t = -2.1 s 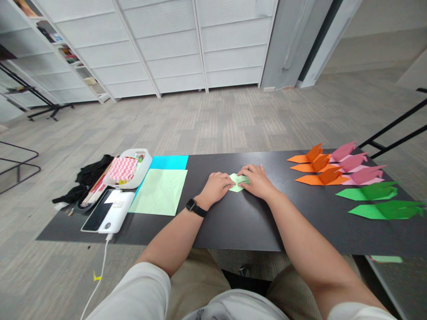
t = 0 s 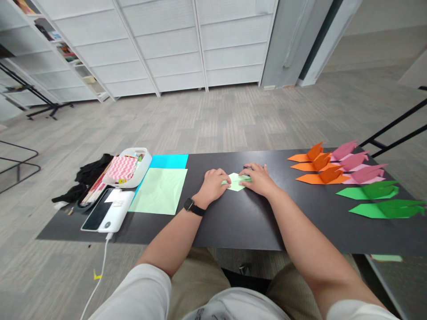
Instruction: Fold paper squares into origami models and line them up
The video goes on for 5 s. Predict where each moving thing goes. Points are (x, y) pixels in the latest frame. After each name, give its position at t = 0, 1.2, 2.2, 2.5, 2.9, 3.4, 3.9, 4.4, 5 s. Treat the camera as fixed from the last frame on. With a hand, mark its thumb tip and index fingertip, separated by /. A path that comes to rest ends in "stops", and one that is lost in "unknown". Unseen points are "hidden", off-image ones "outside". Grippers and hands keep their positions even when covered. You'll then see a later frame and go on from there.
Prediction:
left hand: (228, 185)/(229, 185) (236, 188)/(235, 181) (235, 190)/(237, 188) (236, 188)/(236, 190) (235, 186)/(235, 187) (235, 185)/(235, 186) (234, 185)/(237, 187) stops
right hand: (242, 183)/(239, 177) (241, 177)/(239, 176) (245, 179)/(236, 178) (242, 185)/(237, 181) (241, 186)/(236, 181) (243, 185)/(237, 181) (241, 185)/(237, 181) (245, 185)/(239, 172) (251, 185)/(247, 167)

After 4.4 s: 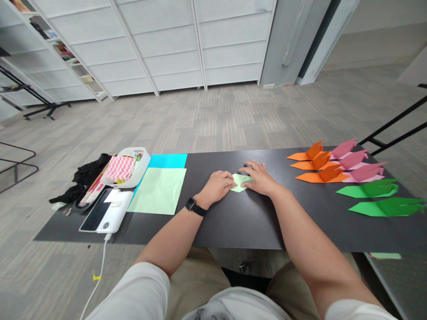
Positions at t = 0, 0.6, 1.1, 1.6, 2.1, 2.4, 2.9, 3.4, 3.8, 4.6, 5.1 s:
left hand: (233, 186)/(237, 187) (233, 186)/(237, 187) (235, 190)/(238, 189) (230, 189)/(232, 189) (223, 188)/(223, 187) (229, 188)/(231, 185) (229, 185)/(229, 186) (229, 185)/(229, 186) (228, 180)/(228, 182) (227, 176)/(228, 177) (234, 185)/(235, 181)
right hand: (244, 184)/(239, 171) (251, 184)/(246, 165) (241, 183)/(236, 179) (241, 183)/(236, 179) (241, 184)/(236, 179) (240, 184)/(236, 179) (240, 182)/(236, 177) (241, 187)/(236, 178) (242, 186)/(236, 180) (239, 176)/(239, 181) (242, 178)/(243, 180)

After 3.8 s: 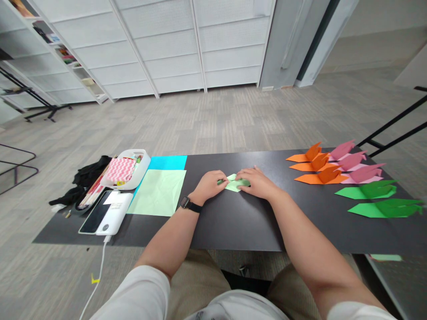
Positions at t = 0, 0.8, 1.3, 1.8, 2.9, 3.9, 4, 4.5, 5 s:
left hand: (227, 182)/(228, 184) (226, 178)/(227, 179) (234, 186)/(235, 183) (235, 191)/(237, 189) (231, 185)/(232, 186) (231, 185)/(235, 187) (231, 185)/(235, 187) (231, 186)/(235, 187) (235, 185)/(234, 186)
right hand: (241, 188)/(235, 182) (238, 178)/(238, 182) (241, 180)/(243, 182) (243, 177)/(241, 172) (240, 184)/(240, 185) (241, 183)/(239, 179) (239, 184)/(238, 177) (248, 183)/(248, 169) (241, 182)/(238, 178)

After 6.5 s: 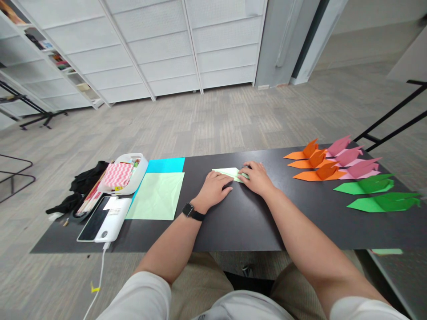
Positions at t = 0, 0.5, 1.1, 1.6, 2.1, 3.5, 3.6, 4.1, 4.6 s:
light green folded origami paper: (232, 174) (229, 177) (233, 180) (233, 182) stops
right hand: (240, 176)/(238, 175) (239, 183)/(230, 181) (238, 184)/(235, 185) (237, 185)/(236, 186) (238, 185)/(238, 185) (236, 185)/(233, 176) (236, 185)/(233, 175) (240, 184)/(237, 172) (240, 184)/(237, 173)

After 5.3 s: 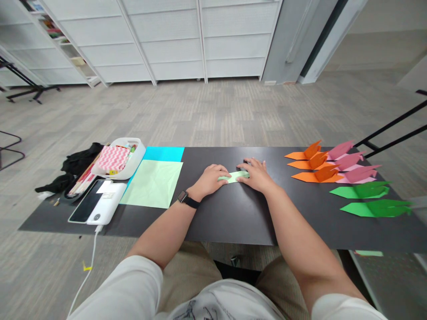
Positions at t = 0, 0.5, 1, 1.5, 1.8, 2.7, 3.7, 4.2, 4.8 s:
right hand: (238, 179)/(237, 168) (240, 178)/(234, 173) (239, 178)/(234, 174) (240, 178)/(235, 173) (240, 178)/(235, 173) (240, 178)/(235, 173) (238, 178)/(234, 173) (236, 176)/(234, 175) (236, 179)/(234, 178)

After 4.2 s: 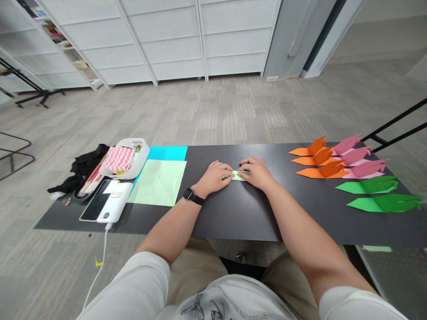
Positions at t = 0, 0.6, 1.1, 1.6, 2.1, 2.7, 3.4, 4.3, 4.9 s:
light green folded origami paper: (237, 175) (236, 176) (234, 176) (234, 176) (235, 176) (236, 177) (232, 156) (233, 162) (236, 164)
left hand: (231, 178)/(235, 179) (232, 176)/(235, 178) (233, 180)/(236, 177) (233, 178)/(235, 177) (233, 179)/(236, 178) (232, 174)/(234, 177) (224, 164)/(224, 164) (231, 170)/(229, 168) (232, 170)/(231, 167)
right hand: (239, 174)/(237, 173) (240, 176)/(237, 176) (239, 172)/(239, 174) (239, 172)/(238, 174) (239, 173)/(238, 176) (236, 176)/(237, 175) (252, 157)/(253, 151) (240, 170)/(236, 167) (238, 171)/(234, 169)

